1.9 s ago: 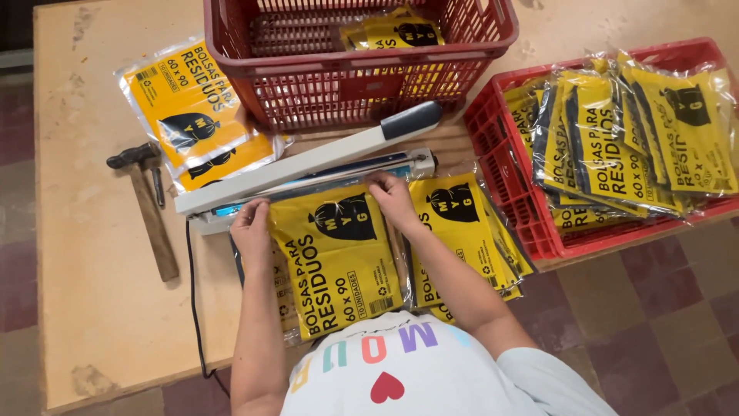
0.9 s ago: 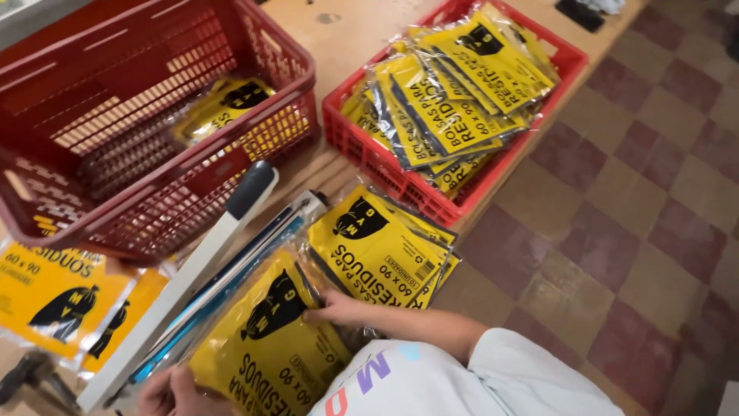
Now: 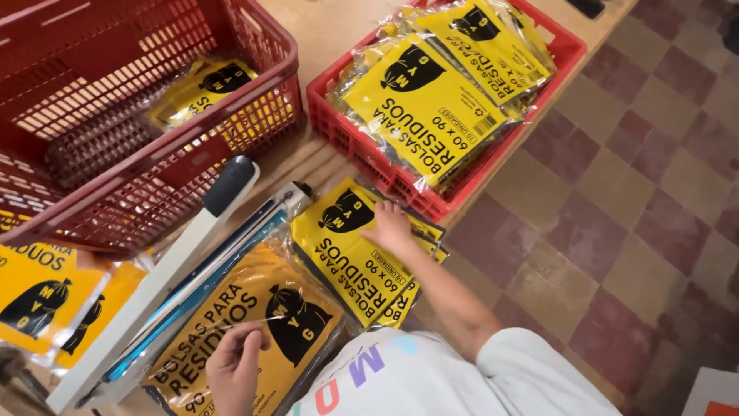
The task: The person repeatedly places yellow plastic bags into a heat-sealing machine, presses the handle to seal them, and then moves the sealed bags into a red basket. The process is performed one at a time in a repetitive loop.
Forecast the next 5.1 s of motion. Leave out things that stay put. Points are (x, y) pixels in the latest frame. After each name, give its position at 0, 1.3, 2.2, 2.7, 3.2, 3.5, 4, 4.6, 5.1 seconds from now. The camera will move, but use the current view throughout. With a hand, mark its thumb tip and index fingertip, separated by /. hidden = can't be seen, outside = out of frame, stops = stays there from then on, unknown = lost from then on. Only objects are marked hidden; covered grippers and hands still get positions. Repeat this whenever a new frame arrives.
yellow 60x90 trash bag packet: (358, 251) (248, 350) (262, 347) (258, 339) (243, 326) (247, 324) (248, 337) (260, 338) (233, 339)
left hand: (255, 334)/(264, 328) (193, 377)/(175, 376) (165, 358)/(181, 354) (164, 357)/(168, 359) unknown
right hand: (359, 234)/(378, 206) (257, 293)/(263, 278) (254, 252)/(255, 253) (252, 251)/(254, 249) (239, 252)/(241, 251) (240, 234)/(233, 233) (184, 271)/(196, 267) (158, 279)/(198, 258) (152, 278)/(189, 260)

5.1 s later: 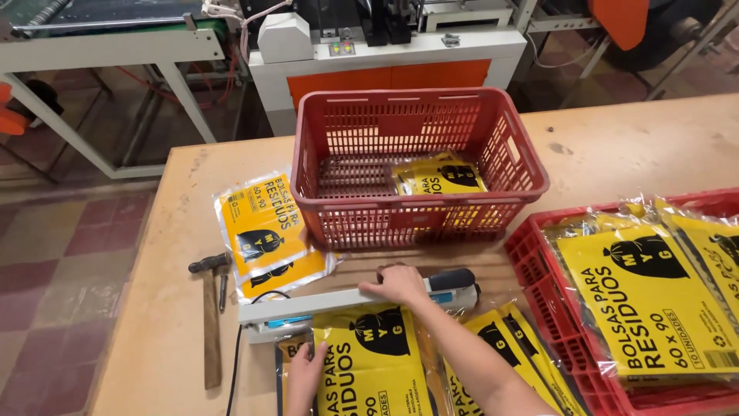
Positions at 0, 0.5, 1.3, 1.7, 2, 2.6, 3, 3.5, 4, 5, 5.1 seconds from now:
yellow 60x90 trash bag packet: (369, 376) (374, 380) (369, 377) (425, 331) (518, 320) outside stops
yellow 60x90 trash bag packet: (499, 372) (499, 372) (499, 372) (499, 372) (499, 372) (484, 394) (499, 392) (402, 382) (387, 392) (372, 386) (377, 388)
left hand: (327, 343)/(328, 352) (336, 353)/(318, 351) (334, 381)/(321, 369) (366, 388)/(365, 388) (390, 386)/(392, 384) (394, 395)/(396, 394) (389, 397)/(391, 394) (339, 381)/(331, 370) (334, 355)/(313, 353) (305, 341)/(309, 342) (305, 342)/(307, 345)
right hand: (357, 287)/(385, 292) (356, 285)/(384, 291) (410, 351)/(424, 332) (526, 354)/(527, 347) unknown

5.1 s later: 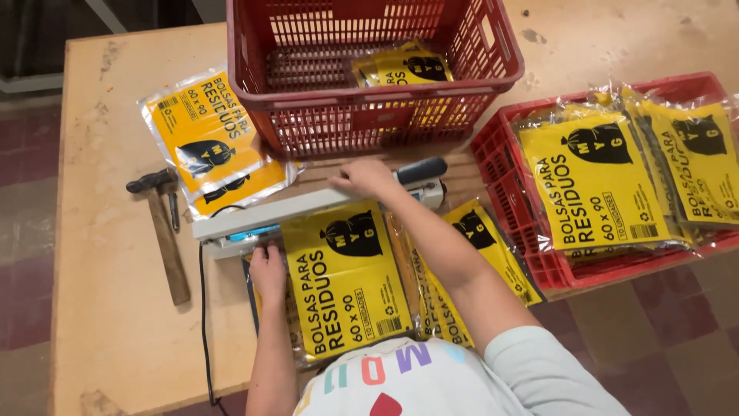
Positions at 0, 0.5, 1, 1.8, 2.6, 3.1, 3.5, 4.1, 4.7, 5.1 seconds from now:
yellow 60x90 trash bag packet: (349, 281) (351, 281) (345, 277) (339, 277) (429, 296) (464, 229) (645, 161) stops
yellow 60x90 trash bag packet: (479, 266) (479, 266) (479, 266) (479, 266) (479, 266) (479, 266) (479, 266) (461, 268) (367, 272) (355, 277)
white heat sealer with lever handle: (321, 200) (318, 203) (310, 202) (311, 197) (328, 187) stops
left hand: (273, 246)/(276, 250) (290, 248)/(290, 257) (312, 251)/(304, 254) (309, 268)/(303, 267) (393, 292)/(390, 281) (417, 262)/(415, 252) (422, 284)/(424, 277) (407, 294)/(410, 290) (311, 279)/(307, 263) (309, 260)/(290, 253)
right hand: (326, 185)/(345, 187) (323, 193)/(353, 195) (322, 191)/(352, 195) (315, 187)/(321, 171) (493, 272)/(496, 265) (575, 246)/(574, 233) (606, 205)/(605, 195) (483, 217)/(480, 214) (441, 258)/(441, 255) (378, 222)/(384, 214)

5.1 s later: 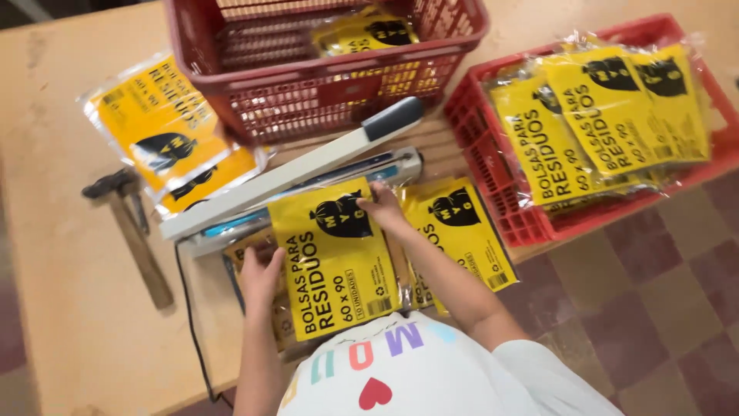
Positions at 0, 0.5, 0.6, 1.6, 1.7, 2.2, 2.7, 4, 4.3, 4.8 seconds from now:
yellow 60x90 trash bag packet: (337, 260) (337, 260) (336, 260) (333, 264) (331, 263) (331, 265) (330, 265) (376, 274) (354, 247) (571, 123)
white heat sealer with lever handle: (294, 169) (294, 169) (294, 169) (294, 190) (294, 188) (293, 187) (293, 188) (289, 175) stops
left hand: (288, 250)/(268, 244) (258, 233)/(265, 237) (256, 235)/(263, 239) (252, 237)/(258, 242) (258, 236)/(263, 242) (284, 240)/(279, 240) (291, 249)/(282, 246) (330, 284)/(341, 277) (305, 270)/(308, 266) (349, 260)/(346, 254)
right hand: (355, 202)/(360, 193) (359, 178)/(361, 177) (357, 177)/(361, 176) (298, 173)/(324, 177) (299, 176)/(325, 176) (295, 174)/(330, 173) (293, 173)/(327, 174) (396, 229)/(412, 224) (431, 231)/(428, 203) (659, 140)/(680, 108)

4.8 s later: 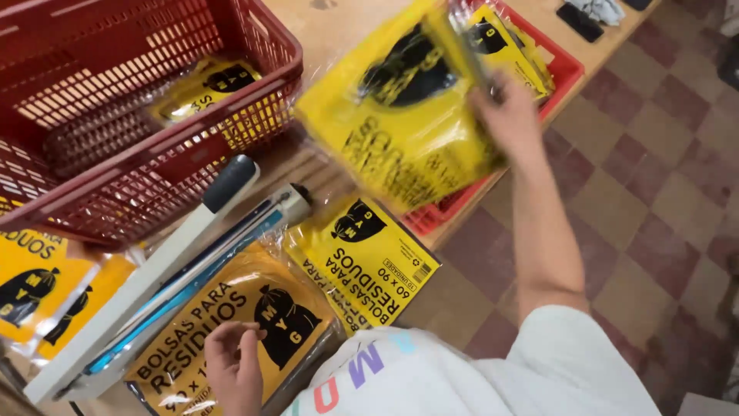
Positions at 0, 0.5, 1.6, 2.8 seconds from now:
yellow 60x90 trash bag packet: (404, 110) (449, 93) stops
yellow 60x90 trash bag packet: (372, 257) (372, 257) (360, 266) (245, 353)
left hand: (247, 332)/(243, 327) (270, 341)/(265, 332) (263, 347)/(263, 339) (185, 373)/(190, 375)
right hand: (467, 104)/(471, 70) (362, 200)/(369, 195) (355, 229)/(371, 204) (251, 266)/(253, 269)

